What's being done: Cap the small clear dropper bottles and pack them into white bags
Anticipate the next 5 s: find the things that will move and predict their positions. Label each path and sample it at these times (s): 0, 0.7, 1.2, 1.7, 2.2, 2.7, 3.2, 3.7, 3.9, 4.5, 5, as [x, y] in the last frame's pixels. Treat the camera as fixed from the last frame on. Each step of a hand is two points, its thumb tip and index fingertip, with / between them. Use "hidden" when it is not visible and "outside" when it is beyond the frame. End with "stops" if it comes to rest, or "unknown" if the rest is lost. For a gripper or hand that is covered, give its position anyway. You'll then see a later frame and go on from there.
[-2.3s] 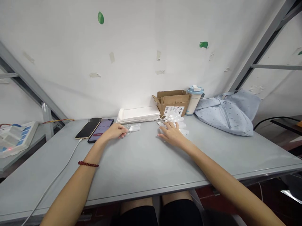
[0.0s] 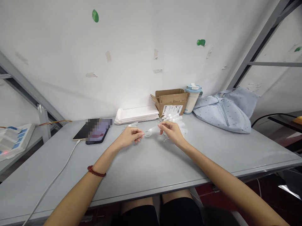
right hand: [159, 124]/[159, 128] [159, 125]/[159, 129] [158, 125]/[158, 130] [158, 125]/[158, 130] [157, 126]/[159, 131] [155, 129]/[158, 133] [155, 130]/[158, 135] [155, 130]/[158, 135] [156, 127]/[159, 132] [154, 132]/[157, 137] [155, 131]/[158, 135]

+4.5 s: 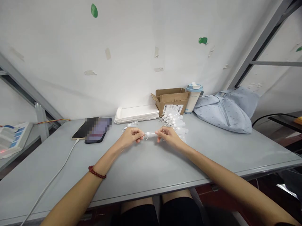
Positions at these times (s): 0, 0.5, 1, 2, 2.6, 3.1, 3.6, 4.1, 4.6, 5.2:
small clear dropper bottle: [151, 134] [152, 134] [139, 128] [134, 129] [133, 128] stops
small clear dropper bottle: hidden hidden hidden [175, 130] [163, 129] [162, 132] [160, 135] stops
left hand: [146, 134]/[143, 139] [147, 135]/[145, 141] [135, 129]/[132, 134] [128, 131]/[124, 136] [145, 131]/[145, 133] [151, 136]/[150, 140] stops
right hand: [155, 131]/[158, 137] [155, 130]/[158, 135] [167, 130]/[169, 129] [176, 132]/[173, 130] [163, 129]/[161, 130] [161, 131]/[160, 134] [160, 133]/[158, 136] stops

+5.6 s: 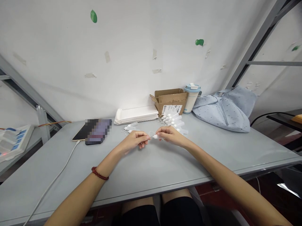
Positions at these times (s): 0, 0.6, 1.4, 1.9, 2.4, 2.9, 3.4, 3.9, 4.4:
left hand: [151, 137]/[150, 142] [151, 137]/[150, 142] [151, 137]/[150, 141] [152, 137]/[150, 142] [152, 138]/[150, 142] [152, 138]/[151, 143] [153, 140]/[151, 145] [154, 143]/[152, 147] [151, 135]/[151, 141]

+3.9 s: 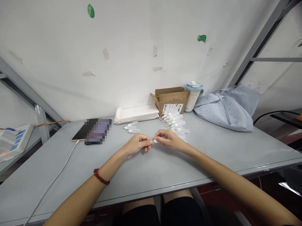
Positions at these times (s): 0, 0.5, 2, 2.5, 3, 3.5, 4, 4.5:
small clear dropper bottle: [158, 140] [159, 137] [140, 130] [138, 131] [138, 133] [138, 133] hidden hidden
small clear dropper bottle: hidden hidden [180, 141] [180, 141] [179, 140] [175, 141] [168, 142] [164, 148]
left hand: [154, 143]/[153, 147] [152, 135]/[151, 141] [135, 131]/[133, 135] [134, 134]/[129, 138] [132, 132]/[127, 138] [134, 132]/[129, 138] [151, 134]/[151, 136] [152, 136]/[151, 139]
right hand: [156, 139]/[156, 142] [156, 133]/[157, 137] [166, 125]/[166, 125] [172, 131]/[173, 132] [176, 142]/[178, 142] [172, 143]/[173, 142] [164, 139]/[164, 141] [160, 145]/[160, 148]

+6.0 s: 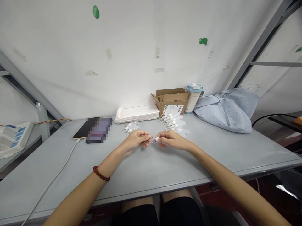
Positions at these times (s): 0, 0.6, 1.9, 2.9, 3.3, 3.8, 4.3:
small clear dropper bottle: [160, 142] [160, 141] [159, 141] [159, 143] [136, 121] [133, 123] [134, 123]
left hand: [153, 136]/[151, 141] [155, 135]/[152, 140] [155, 138]/[152, 143] [154, 143]/[151, 148] [131, 122]/[129, 127] [126, 122]/[125, 124] [131, 123]/[131, 122]
right hand: [157, 139]/[157, 145] [157, 139]/[159, 145] [155, 140]/[157, 148] [155, 143]/[153, 147] [165, 125]/[164, 126] [170, 131]/[171, 133] [176, 139]/[178, 138]

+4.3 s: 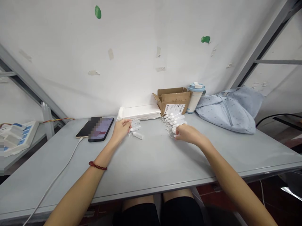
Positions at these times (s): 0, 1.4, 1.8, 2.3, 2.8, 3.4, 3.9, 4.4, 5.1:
small clear dropper bottle: [178, 134] [164, 142] [165, 137] [164, 136] [163, 136] [163, 136] [163, 135] [163, 138] [162, 140]
left hand: [132, 122]/[132, 121] [153, 137]/[151, 141] [153, 137]/[151, 141] [155, 136]/[154, 142] [155, 135]/[153, 142] [155, 135]/[152, 142] [155, 135]/[154, 142] [158, 137]/[156, 144] [157, 140]/[155, 146]
right hand: [177, 138]/[179, 137] [162, 143]/[163, 147] [161, 137]/[162, 141] [161, 136]/[162, 141] [160, 137]/[162, 142] [160, 136]/[163, 142] [160, 136]/[162, 141] [159, 139]/[162, 144] [159, 141]/[162, 146]

